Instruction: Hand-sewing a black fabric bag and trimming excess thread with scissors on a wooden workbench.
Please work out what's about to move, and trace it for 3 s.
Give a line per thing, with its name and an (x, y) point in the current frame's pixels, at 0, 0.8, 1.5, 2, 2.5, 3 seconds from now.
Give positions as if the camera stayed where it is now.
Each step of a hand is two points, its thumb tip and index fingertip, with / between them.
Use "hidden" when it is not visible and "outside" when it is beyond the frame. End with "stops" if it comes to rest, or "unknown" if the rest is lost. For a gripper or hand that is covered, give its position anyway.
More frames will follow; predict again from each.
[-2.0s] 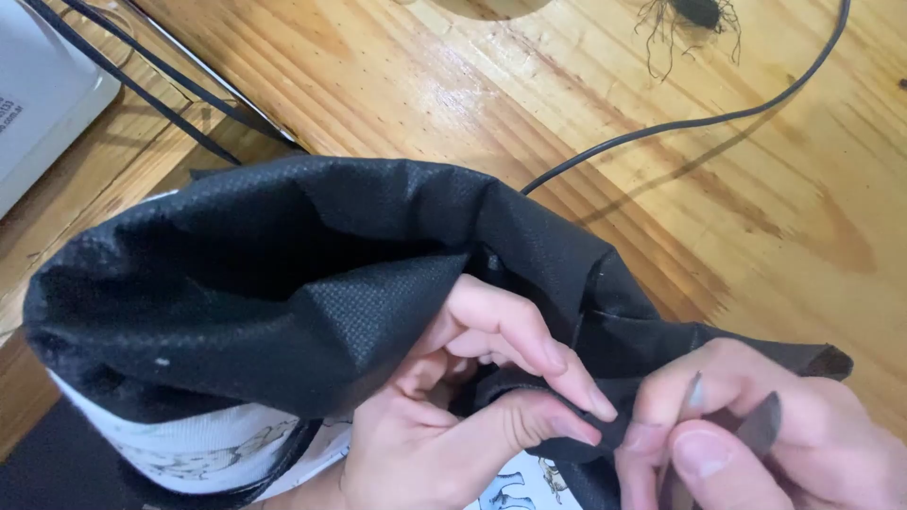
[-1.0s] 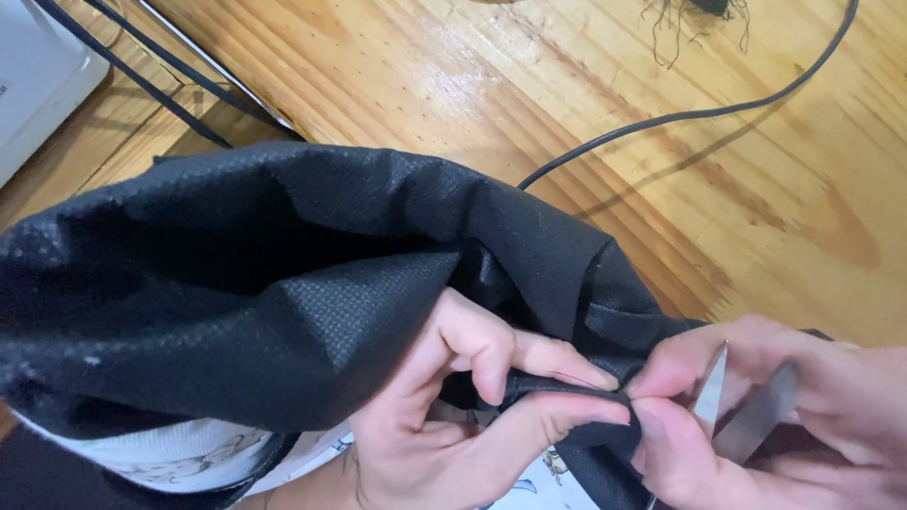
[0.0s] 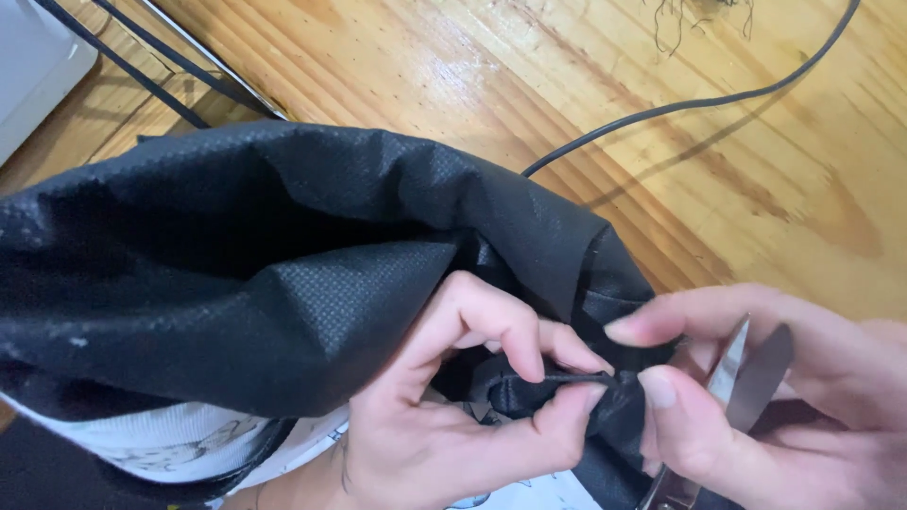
dinosaur-print bag with black lining: (368, 340) (367, 341) (368, 344) (382, 367) (375, 382) (374, 363)
silver metal scissors: (687, 460) (669, 479) (668, 488) (754, 462) outside (747, 323)
left hand: (597, 405)/(533, 378) (616, 389)/(584, 356) (605, 399)/(533, 369) (596, 394)/(516, 373) (601, 397)/(560, 291) (601, 396)/(607, 322)
right hand: (646, 386)/(638, 358) (644, 391)/(640, 362) (637, 379)/(638, 370) outside/(817, 243) (590, 331)/(577, 266) (830, 368)/(826, 349)

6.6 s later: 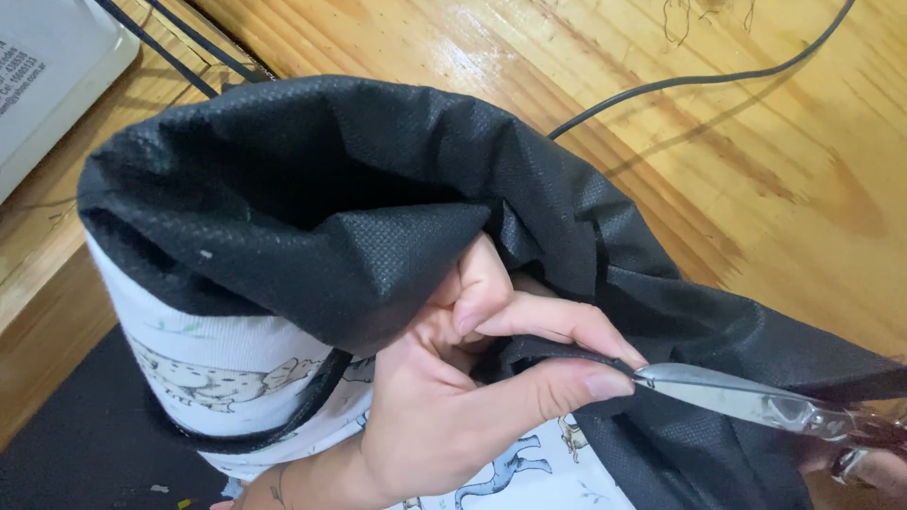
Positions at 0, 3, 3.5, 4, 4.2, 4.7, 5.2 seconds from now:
dinosaur-print bag with black lining: (411, 305) (410, 303) (411, 307) (404, 316) (452, 321) (450, 366) (462, 376)
silver metal scissors: hidden hidden hidden (859, 245) (805, 222) (829, 228) (829, 228)
left hand: (621, 383)/(484, 341) (628, 369)/(484, 337) (634, 363)/(493, 346) (607, 424)/(515, 388) (621, 451)/(552, 438) outside outside

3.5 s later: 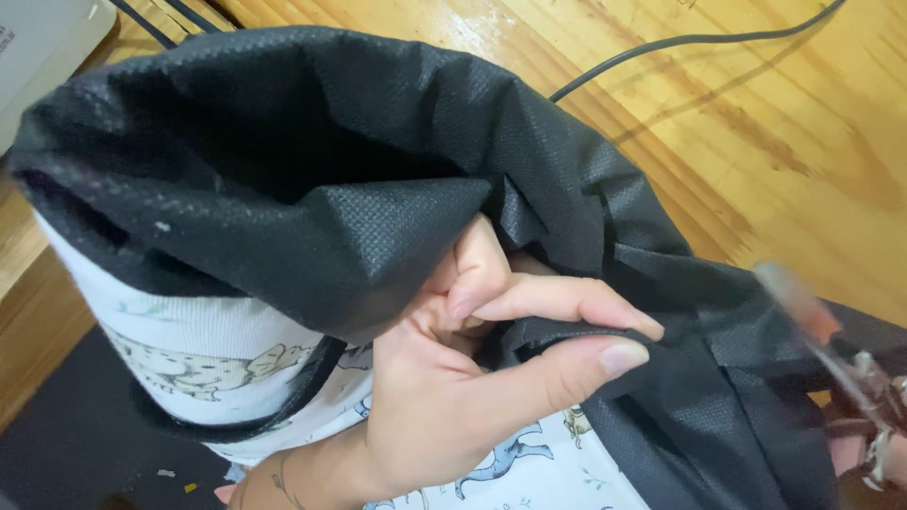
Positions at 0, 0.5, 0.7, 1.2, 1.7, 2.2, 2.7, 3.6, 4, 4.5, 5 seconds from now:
dinosaur-print bag with black lining: (397, 290) (388, 300) (439, 304) (435, 352) (449, 362) (445, 326) (452, 329) (436, 320) (435, 312) (430, 319) (440, 316)
silver metal scissors: hidden (863, 224) (807, 200) (833, 204) stops
left hand: (630, 346)/(483, 330) (601, 409)/(505, 373) (616, 437)/(545, 424) outside outside outside outside/(649, 488) outside/(609, 493) outside/(606, 484) (648, 505)/(671, 507) (603, 488)/(654, 486)

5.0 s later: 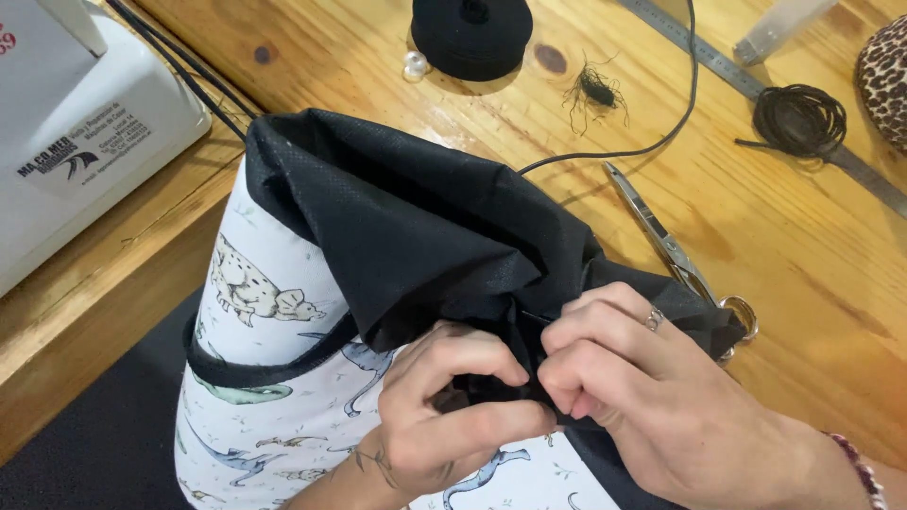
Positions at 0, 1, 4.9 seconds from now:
dinosaur-print bag with black lining: (418, 312) (425, 315) (440, 310)
left hand: (516, 401)/(553, 415) (583, 449)/(564, 419) (551, 403)/(552, 394)
right hand: (593, 367)/(572, 406) (581, 417)/(567, 426) unknown

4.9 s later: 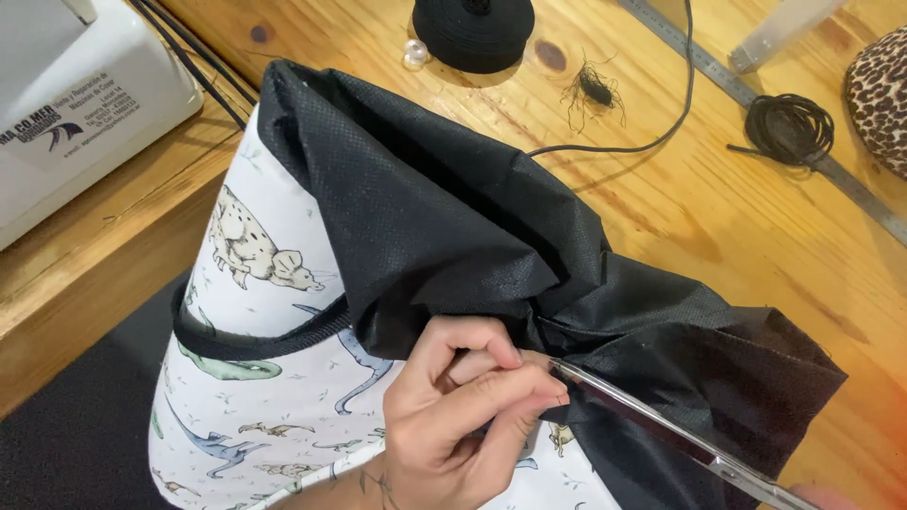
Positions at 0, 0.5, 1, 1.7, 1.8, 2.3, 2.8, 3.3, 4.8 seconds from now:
dinosaur-print bag with black lining: (432, 297) (430, 297) (423, 303) (488, 276) (488, 276) (422, 222) (418, 291) (360, 293) (383, 295)
silver metal scissors: hidden hidden (804, 262) (611, 202) (610, 200) (671, 264) stops
left hand: (547, 382)/(548, 372) (539, 379)/(549, 369) (641, 398)/(644, 384) (563, 75)/(598, 73) (555, 92)/(594, 79) outside/(642, 329) (687, 484)/(654, 404) (491, 378)/(489, 358) (511, 418)/(379, 386)

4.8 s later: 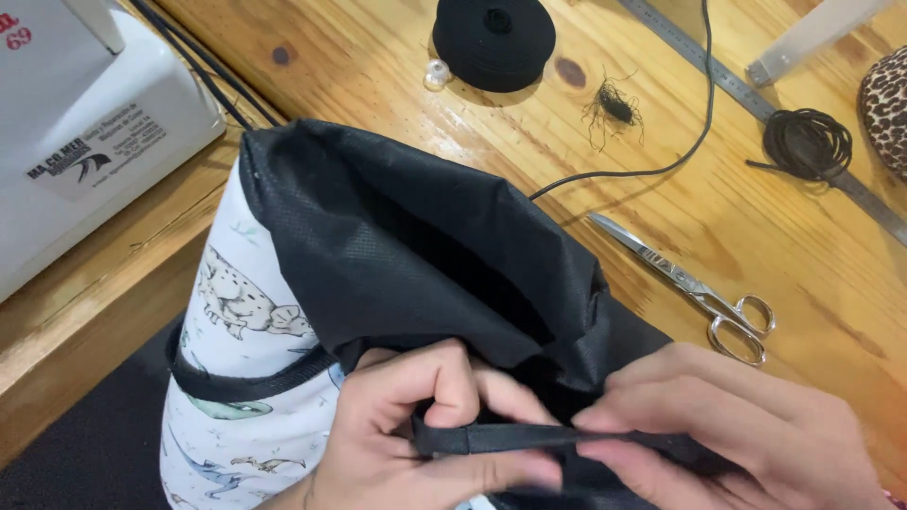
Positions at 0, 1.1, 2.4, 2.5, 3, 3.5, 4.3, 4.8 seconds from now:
dinosaur-print bag with black lining: (404, 319) (402, 320) (412, 322) (414, 323) (426, 323) (408, 311) (412, 314) (420, 315)
left hand: (555, 469)/(421, 434) (460, 434)/(430, 486) (514, 453)/(523, 452) (529, 442)/(526, 417) (555, 403)/(557, 391) (529, 392)/(528, 356) (533, 436)/(532, 393) (575, 461)/(564, 416)
right hand: (596, 447)/(593, 421) (587, 426)/(547, 461) (650, 381)/(643, 420) (660, 309)/(641, 332) (618, 126)/(619, 106) (574, 406)/(563, 373) (576, 470)/(574, 383) (607, 465)/(598, 409)

